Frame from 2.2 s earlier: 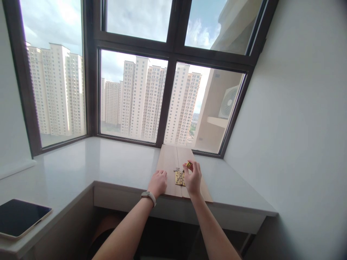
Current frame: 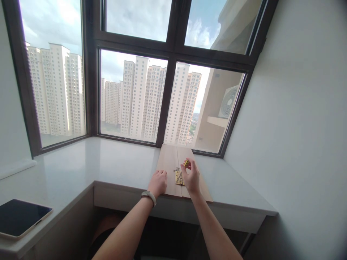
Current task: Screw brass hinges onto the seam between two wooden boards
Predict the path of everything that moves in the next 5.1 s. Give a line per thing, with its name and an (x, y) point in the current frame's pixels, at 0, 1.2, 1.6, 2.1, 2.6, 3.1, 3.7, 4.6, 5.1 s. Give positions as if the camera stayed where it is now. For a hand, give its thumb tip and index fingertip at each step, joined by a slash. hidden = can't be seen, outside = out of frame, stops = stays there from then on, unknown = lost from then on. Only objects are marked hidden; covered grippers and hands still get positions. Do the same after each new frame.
yellow and black screwdriver: (185, 165) (185, 165) (185, 165) (186, 165) (186, 166) (185, 165) (194, 161) (185, 178) (184, 179)
right hand: (184, 165)/(185, 159) (183, 165)/(185, 158) (184, 165)/(185, 158) (185, 166)/(188, 159) (185, 165)/(187, 158) (186, 165)/(186, 157) (192, 163)/(193, 154) (179, 182)/(179, 182) (177, 183)/(178, 183)

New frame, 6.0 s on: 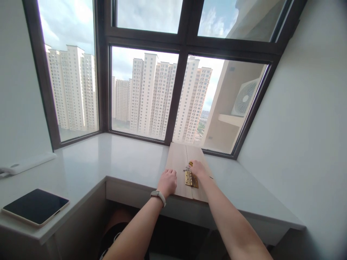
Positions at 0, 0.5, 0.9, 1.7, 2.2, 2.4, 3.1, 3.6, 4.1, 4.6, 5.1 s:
yellow and black screwdriver: (196, 168) (206, 162) (204, 170) (200, 172) (200, 170) (200, 169) (199, 172) stops
right hand: (190, 166)/(190, 166) (207, 149)/(206, 156) (205, 160)/(206, 167) (202, 159)/(200, 166) unknown

